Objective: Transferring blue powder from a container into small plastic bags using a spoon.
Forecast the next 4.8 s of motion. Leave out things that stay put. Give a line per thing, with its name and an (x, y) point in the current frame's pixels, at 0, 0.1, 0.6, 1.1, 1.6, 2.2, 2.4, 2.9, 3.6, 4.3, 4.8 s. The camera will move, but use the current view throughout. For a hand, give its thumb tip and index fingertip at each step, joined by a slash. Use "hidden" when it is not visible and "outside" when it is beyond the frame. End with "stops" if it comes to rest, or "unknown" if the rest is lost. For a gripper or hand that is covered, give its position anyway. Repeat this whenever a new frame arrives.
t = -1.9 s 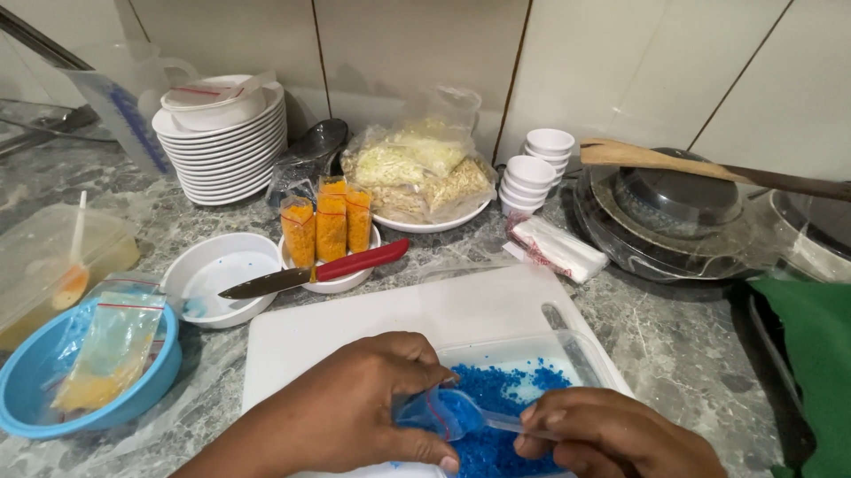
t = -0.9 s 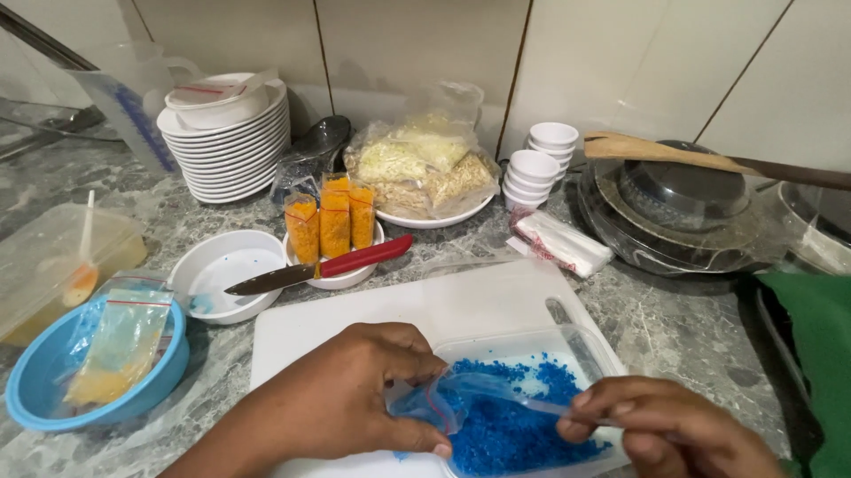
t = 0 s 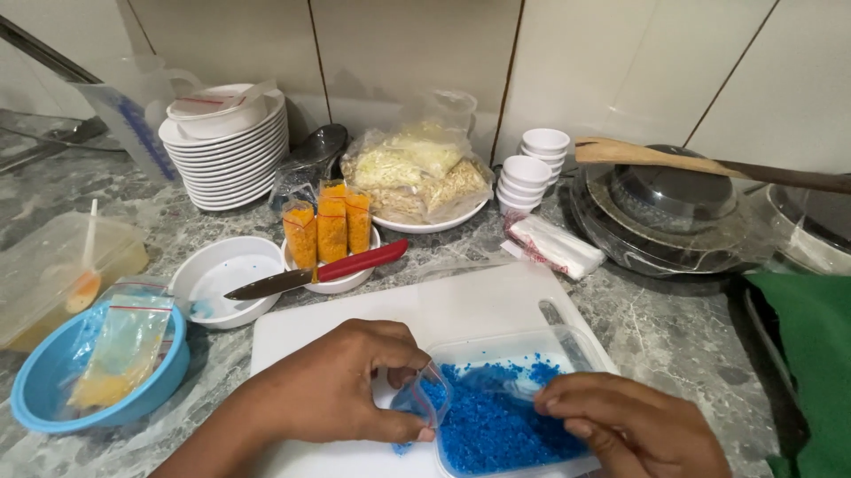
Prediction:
clear plastic spoon: (524, 393) (513, 384) (527, 383) (532, 385) (528, 387) (497, 396) (515, 400) (577, 363) (591, 382) (606, 393) (612, 377)
small zip bag with blue powder: (419, 402) (418, 402) (411, 418) (405, 396) (404, 425) (411, 410) (410, 410) (410, 408) (410, 406) (415, 402) (406, 404)
left hand: (427, 436)/(414, 401) (429, 446)/(429, 392) (418, 390)/(435, 394) (403, 365)/(408, 381) (414, 387)/(424, 397) outside/(408, 359) outside/(398, 394) (418, 463)/(405, 402) (423, 461)/(403, 415) (428, 456)/(410, 413) (418, 452)/(418, 410)
right hand: (566, 419)/(541, 412) (554, 424)/(530, 414) (564, 415)/(539, 404) (572, 409)/(548, 393) (566, 414)/(542, 405) (549, 436)/(518, 422) (557, 435)/(530, 419) (608, 393)/(593, 376) (610, 408)/(591, 393) (642, 372)/(619, 356) (649, 335)/(628, 321)

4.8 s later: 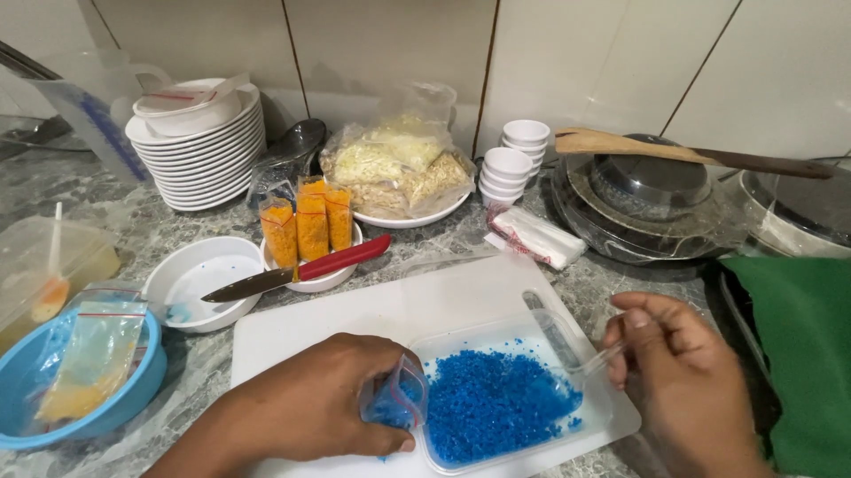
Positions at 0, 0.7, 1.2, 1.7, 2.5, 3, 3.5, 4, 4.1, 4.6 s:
clear plastic spoon: (596, 364) (581, 354) (561, 352) (522, 363) (466, 406) (475, 407) (546, 348) (483, 376) (476, 400) (543, 385)
left hand: (406, 446)/(406, 405) (420, 442)/(390, 405) (424, 428)/(387, 404) (423, 436)/(384, 414) (424, 437)/(386, 408) (426, 436)/(380, 412) (417, 438)/(384, 406) (414, 448)/(388, 408) stops
right hand: (630, 321)/(610, 308) (628, 314)/(613, 304) (630, 324)/(620, 312) (581, 344)/(578, 331) (513, 434)/(497, 401) (539, 448)/(511, 412) (586, 354)/(575, 339) (521, 412)/(498, 390) (519, 427)/(494, 404) (592, 388)/(577, 365)

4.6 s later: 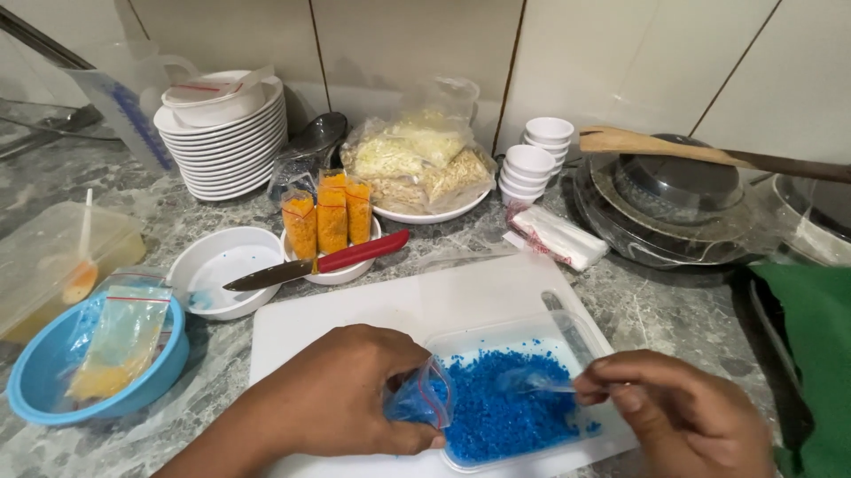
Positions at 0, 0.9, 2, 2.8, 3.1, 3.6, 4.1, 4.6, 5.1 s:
clear plastic spoon: (561, 388) (587, 361) (588, 357) (563, 363) (540, 365) (517, 374) (474, 376) (462, 373) (472, 379)
left hand: (433, 443)/(398, 402) (433, 443)/(396, 404) (434, 445)/(401, 406) (447, 436)/(406, 400) (443, 437)/(416, 399) (442, 435)/(399, 405) (438, 440)/(387, 404) stops
right hand: (612, 393)/(597, 369) (633, 348)/(617, 335) (630, 333)/(610, 320) (632, 343)/(620, 325) (605, 348)/(597, 329) (568, 360)/(562, 344) (504, 365)/(491, 325) (480, 359)/(467, 318) (497, 367)/(480, 333)

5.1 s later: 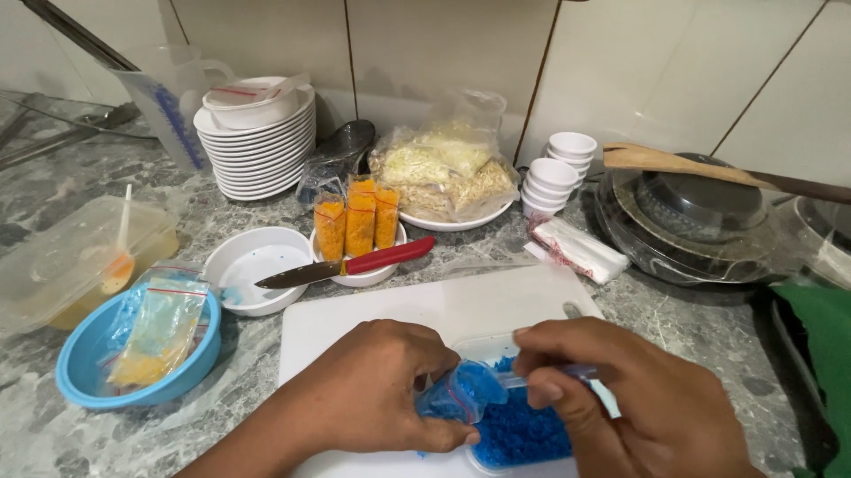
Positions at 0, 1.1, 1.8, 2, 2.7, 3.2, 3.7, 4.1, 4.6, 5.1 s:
clear plastic spoon: (516, 380) (619, 360) (603, 376) (607, 373) (622, 367) (609, 372) (613, 362) (588, 365) (563, 368) (543, 382)
left hand: (471, 440)/(424, 403) (473, 439)/(446, 400) (467, 440)/(448, 400) (468, 441)/(445, 404) (472, 440)/(456, 401) (475, 441)/(463, 402) (474, 441)/(449, 407) (474, 440)/(458, 404) (467, 439)/(436, 403) (465, 439)/(426, 402)
right hand: (543, 368)/(523, 336) (655, 351)/(641, 342) (655, 360)/(643, 349) (656, 358)/(643, 348) (665, 336)/(652, 331) (638, 342)/(621, 331) (666, 328)/(653, 315) (657, 342)/(642, 333) (627, 352)/(615, 342) (595, 376)/(586, 358)

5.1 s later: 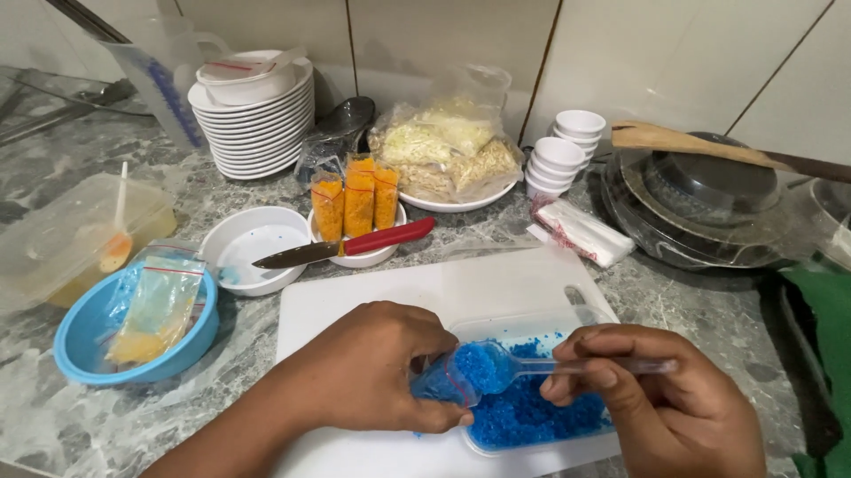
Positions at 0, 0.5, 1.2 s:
clear plastic spoon: (543, 365) (511, 358) (506, 354)
right hand: (596, 360)/(587, 341) (540, 342)/(536, 318) (532, 342)/(525, 310)

